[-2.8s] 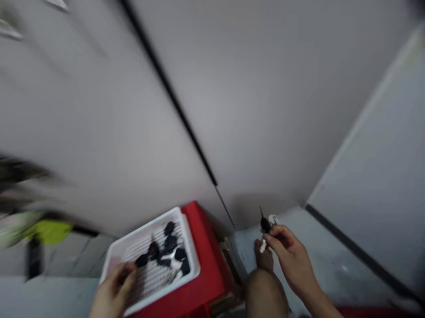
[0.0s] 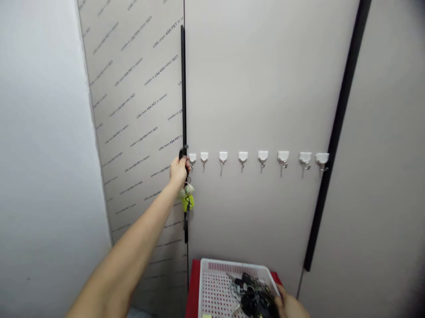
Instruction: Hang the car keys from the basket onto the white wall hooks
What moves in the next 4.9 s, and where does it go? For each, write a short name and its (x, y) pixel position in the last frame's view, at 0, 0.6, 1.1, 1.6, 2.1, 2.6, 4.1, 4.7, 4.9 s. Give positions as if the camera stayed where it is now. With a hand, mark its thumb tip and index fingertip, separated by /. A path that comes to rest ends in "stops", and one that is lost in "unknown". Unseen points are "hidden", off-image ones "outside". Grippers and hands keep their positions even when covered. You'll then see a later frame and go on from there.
black strap keychain with bow and neon yellow tag: (187, 191) (222, 295) (215, 301) (215, 301) (216, 299) (216, 296) (193, 210) stops
left hand: (187, 160)/(190, 163) (222, 247)/(225, 255) (217, 209)/(221, 223) (224, 184)/(232, 208) (216, 288)/(208, 290) (218, 282)/(217, 268) (191, 193)/(191, 187) (224, 294)/(235, 290) (217, 288)/(230, 288)
right hand: (275, 295)/(268, 286) (272, 297)/(266, 288) (256, 216)/(255, 238) (251, 186)/(248, 210) (219, 276)/(225, 288) (214, 265)/(213, 268) (204, 201)/(202, 198) (248, 302)/(240, 294) (240, 284)/(236, 286)

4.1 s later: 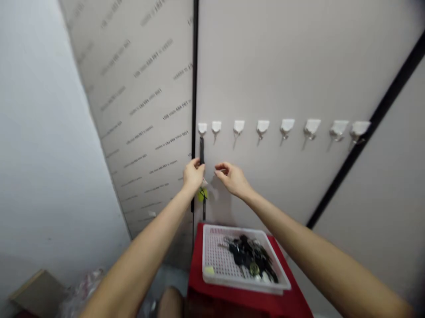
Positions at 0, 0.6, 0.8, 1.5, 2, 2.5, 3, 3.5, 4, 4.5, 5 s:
black keys with silver clip: hidden hidden hidden (234, 255) (229, 224) (217, 154) (214, 161) stops
large black car keys on ring: hidden hidden hidden hidden hidden hidden (241, 249) (241, 252) (237, 249) (239, 236) (236, 233)
left hand: (202, 167)/(201, 161) (231, 256)/(241, 253) (226, 252)/(237, 252) (227, 260)/(241, 256) (231, 217)/(234, 212) (214, 151)/(218, 157) (219, 186)/(213, 174) (237, 264)/(237, 257) (235, 257)/(236, 252) (237, 229)/(235, 231) (232, 221)/(231, 222)
right hand: (216, 176)/(214, 173) (254, 263)/(246, 256) (247, 249)/(242, 251) (230, 242)/(231, 244) (230, 207)/(228, 209) (216, 137)/(216, 139) (236, 190)/(234, 188) (249, 255)/(242, 248) (246, 255)/(237, 251) (242, 229)/(234, 228) (236, 229)/(234, 231)

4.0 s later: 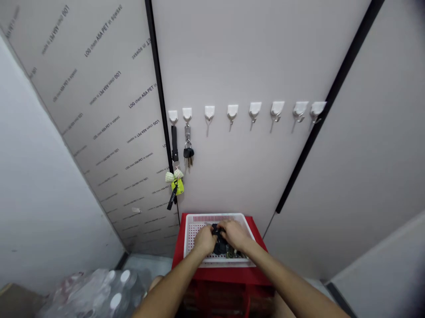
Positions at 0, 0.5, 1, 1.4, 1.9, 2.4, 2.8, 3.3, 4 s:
large black car keys on ring: (216, 231) (214, 218) (211, 216) (210, 215) (209, 208) (210, 131) (209, 140) stops
small black keys on ring: (218, 247) (218, 247) (218, 247) (218, 247) (218, 247) (218, 247) (218, 247) (218, 247) (221, 234)
left hand: (214, 237)/(216, 233) (212, 212)/(212, 214) (208, 205)/(207, 207) (210, 203)/(208, 204) (210, 199)/(210, 190) (206, 132)/(204, 130) (206, 142)/(205, 136) (210, 235)/(212, 225) (218, 242)/(217, 228)
right hand: (224, 234)/(216, 232) (218, 211)/(211, 211) (210, 212)/(210, 215) (210, 207)/(210, 207) (211, 196)/(212, 200) (211, 114)/(212, 119) (211, 125)/(210, 130) (224, 230)/(219, 228) (220, 227)/(217, 231)

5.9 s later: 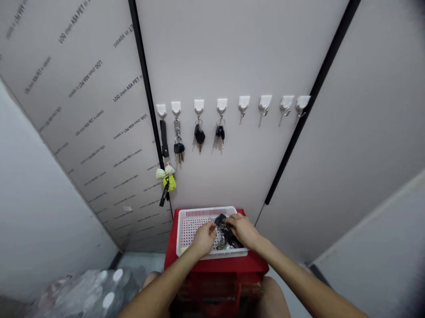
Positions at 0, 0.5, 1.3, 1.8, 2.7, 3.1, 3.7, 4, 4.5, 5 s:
key bunch with gold charm and large rings: (224, 240) (224, 235) (217, 213) (220, 191) (241, 139) (237, 139) stops
round-headed black keys on ring: hidden hidden (229, 242) (229, 242) (229, 242) (229, 242) (227, 238) (224, 229) (227, 222) (222, 215)
left hand: (214, 233)/(218, 228) (222, 243)/(221, 243) (216, 198)/(213, 197) (216, 179)/(212, 178) (235, 147)/(238, 139) (216, 218)/(219, 214) (216, 233)/(219, 235) (220, 221)/(218, 221) (222, 209)/(220, 208) (219, 211)/(218, 207)
right hand: (233, 229)/(224, 226) (230, 239)/(222, 232) (220, 207)/(216, 201) (226, 177)/(226, 181) (252, 121)/(251, 118) (234, 216)/(228, 216) (232, 235)/(225, 236) (231, 231)/(221, 227) (227, 216)/(232, 220) (228, 212)/(229, 215)

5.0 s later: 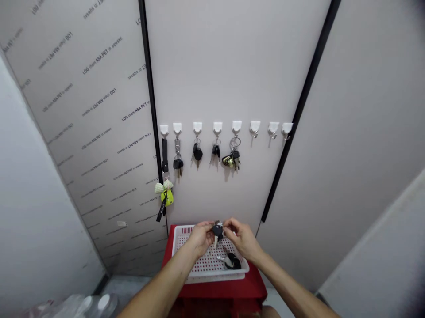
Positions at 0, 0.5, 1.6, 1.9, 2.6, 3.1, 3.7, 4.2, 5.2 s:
round-headed black keys on ring: (217, 231) (230, 218) (239, 211) (256, 174) (252, 151) stops
wide black car keys on ring: (219, 236) (219, 236) (219, 236) (219, 236) (219, 236) (216, 239) (229, 214) (276, 143) (270, 148)
left hand: (215, 227)/(214, 223) (231, 225)/(231, 222) (241, 211)/(237, 206) (253, 184)/(252, 171) (226, 211)/(228, 200) (203, 248)/(207, 242) (231, 214)/(233, 211) (278, 152)/(273, 144) (219, 255)/(225, 251)
right hand: (224, 228)/(224, 231) (237, 209)/(238, 212) (242, 200)/(243, 203) (261, 161)/(262, 164) (255, 176)/(250, 173) (217, 233)/(216, 237) (233, 210)/(233, 214) (283, 136)/(283, 139) (237, 256)/(232, 256)

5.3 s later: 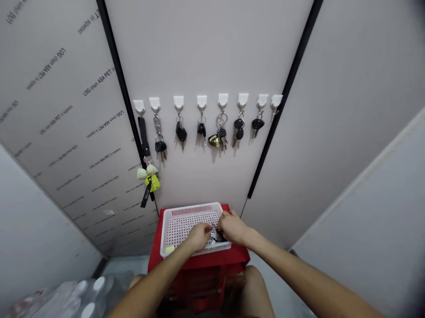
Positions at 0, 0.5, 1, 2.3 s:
black and silver key bunch: (218, 234) (219, 217) (265, 153) (270, 113)
left hand: (207, 235)/(214, 231) (213, 222)/(217, 211) (256, 163)/(256, 156) (186, 164)/(171, 137)
right hand: (223, 232)/(220, 232) (223, 214)/(222, 218) (268, 145)/(265, 149) (202, 162)/(212, 130)

